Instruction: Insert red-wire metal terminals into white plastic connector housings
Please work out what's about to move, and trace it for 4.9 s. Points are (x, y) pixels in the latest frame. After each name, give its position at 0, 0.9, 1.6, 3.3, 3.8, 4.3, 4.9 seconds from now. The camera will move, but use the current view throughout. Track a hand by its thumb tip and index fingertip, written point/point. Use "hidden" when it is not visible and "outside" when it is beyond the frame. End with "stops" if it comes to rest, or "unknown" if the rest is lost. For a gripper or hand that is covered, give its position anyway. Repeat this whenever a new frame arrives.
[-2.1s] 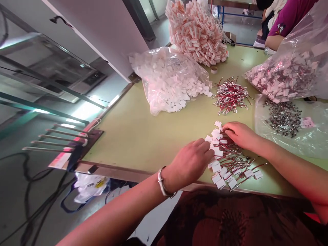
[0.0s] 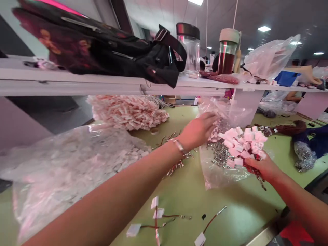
bunch of red wires with white connectors: (246, 147) (230, 118) hidden hidden hidden hidden hidden
small cluster of red wires with white connectors: (156, 220) (156, 220) (156, 220) (156, 220) (169, 216) (170, 189) (247, 119)
clear plastic bag of wired connectors: (221, 120) (207, 120) (208, 121) (213, 117) (213, 117) (213, 117) hidden
left hand: (215, 125)/(218, 119) (221, 135)/(223, 132) (229, 132)/(229, 135) (184, 160)/(189, 157) (163, 214)/(160, 218) (157, 201)/(160, 203) (235, 114)/(239, 116)
right hand: (241, 159)/(243, 155) (228, 124)/(231, 121) unknown

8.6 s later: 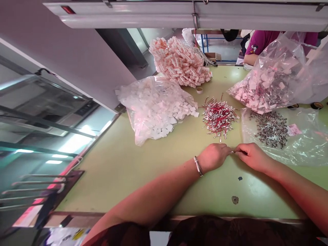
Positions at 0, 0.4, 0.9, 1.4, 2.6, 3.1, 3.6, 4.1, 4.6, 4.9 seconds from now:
red wire with metal terminals: (228, 152) (221, 175) stops
red wire with metal terminals: hidden hidden (208, 118) (229, 140) (225, 159) stops
red wire with metal terminals: hidden hidden hidden hidden hidden (206, 124) (230, 142) (229, 142) (234, 143) (234, 141)
left hand: (230, 152)/(232, 153) (211, 128)/(212, 131) (208, 118)/(209, 119) (231, 141)/(232, 147) (211, 121)/(206, 125) (205, 127)/(205, 129) (232, 146)/(234, 145) (227, 141)/(229, 146) (235, 145)/(229, 152) (234, 141)/(232, 147)
right hand: (237, 151)/(234, 156) (242, 146)/(241, 151) (256, 130)/(255, 132) (236, 141)/(233, 143) (239, 140)/(245, 149) (258, 122)/(260, 129) (238, 135)/(233, 129) (235, 137)/(233, 141) (236, 139)/(228, 139) (236, 137)/(233, 139)

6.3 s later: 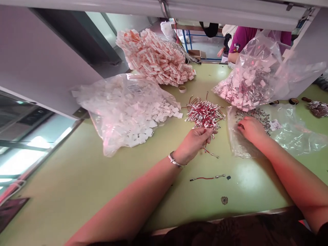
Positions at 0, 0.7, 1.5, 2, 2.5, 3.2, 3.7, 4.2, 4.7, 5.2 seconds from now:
red wire with metal terminals: (209, 137) (214, 141) (206, 177) stops
red wire with metal terminals: hidden hidden (217, 161) (208, 185) stops
red wire with metal terminals: hidden hidden hidden (213, 137) (213, 139) (212, 144) (208, 171) stops
red wire with metal terminals: hidden hidden hidden hidden hidden hidden hidden (193, 107) (212, 134) (215, 140)
left hand: (215, 129)/(213, 140) (215, 142)/(215, 148) (218, 165)/(206, 168) (218, 136)/(216, 145) (218, 138)/(218, 144) (211, 128)/(213, 132) (207, 127)/(209, 130) (189, 110)/(193, 111) (219, 134)/(221, 137) (219, 140)/(220, 146)
right hand: (240, 127)/(240, 128) (222, 141)/(221, 144) (240, 123)/(240, 124) (221, 138)/(220, 140) (221, 141)/(220, 143) (223, 148)/(223, 152) (244, 121)/(244, 126) (249, 132)/(247, 132) (237, 127)/(235, 129) (225, 140)/(221, 142)

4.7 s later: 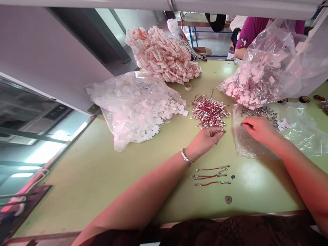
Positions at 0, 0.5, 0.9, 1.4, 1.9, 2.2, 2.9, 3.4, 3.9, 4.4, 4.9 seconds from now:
red wire with metal terminals: (218, 132) (221, 138) (222, 147) (215, 157) stops
red wire with metal terminals: hidden hidden hidden (216, 132) (220, 135) (220, 138) (212, 153) (207, 166) stops
red wire with metal terminals: hidden hidden hidden hidden hidden hidden hidden (211, 126) (224, 140) (222, 137) (215, 153)
left hand: (224, 133)/(226, 136) (224, 138)/(225, 144) (218, 148)/(221, 150) (218, 136)/(219, 140) (226, 139)/(220, 148) (225, 141)/(219, 150) (215, 125)/(216, 132) (213, 124)/(215, 134) (225, 139)/(224, 148) (223, 139)/(223, 148) (220, 126)/(220, 127)
right hand: (243, 125)/(240, 127) (230, 139)/(225, 141) (229, 148)/(224, 151) (243, 123)/(242, 125) (228, 136)/(224, 138) (227, 139)/(226, 144) (224, 152)/(223, 154) (250, 129)/(250, 131) (231, 137)/(232, 137) (228, 139)/(229, 139) (226, 149)/(227, 152)

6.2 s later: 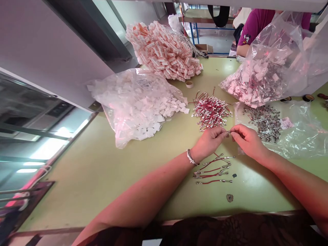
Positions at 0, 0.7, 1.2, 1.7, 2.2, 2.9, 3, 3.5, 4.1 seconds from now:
red wire with metal terminals: (224, 133) (224, 136) (220, 140) (217, 158) (217, 158) hidden hidden hidden hidden
red wire with metal terminals: hidden hidden hidden (213, 121) (220, 131) (224, 139) (225, 143) (218, 157) (218, 157)
left hand: (226, 133)/(227, 139) (224, 135)/(224, 141) (226, 134)/(224, 136) (214, 119)/(215, 120) (222, 129)/(223, 135) (226, 138)/(226, 143) (226, 144)/(227, 146) (209, 126)/(204, 129) (215, 128)/(217, 131)
right hand: (232, 135)/(230, 136) (232, 138)/(230, 139) (230, 144)/(230, 148) (253, 121)/(249, 121) (239, 128)/(237, 128) (231, 139)/(231, 144) (231, 144)/(234, 151) (233, 136)/(236, 142) (248, 121)/(248, 121)

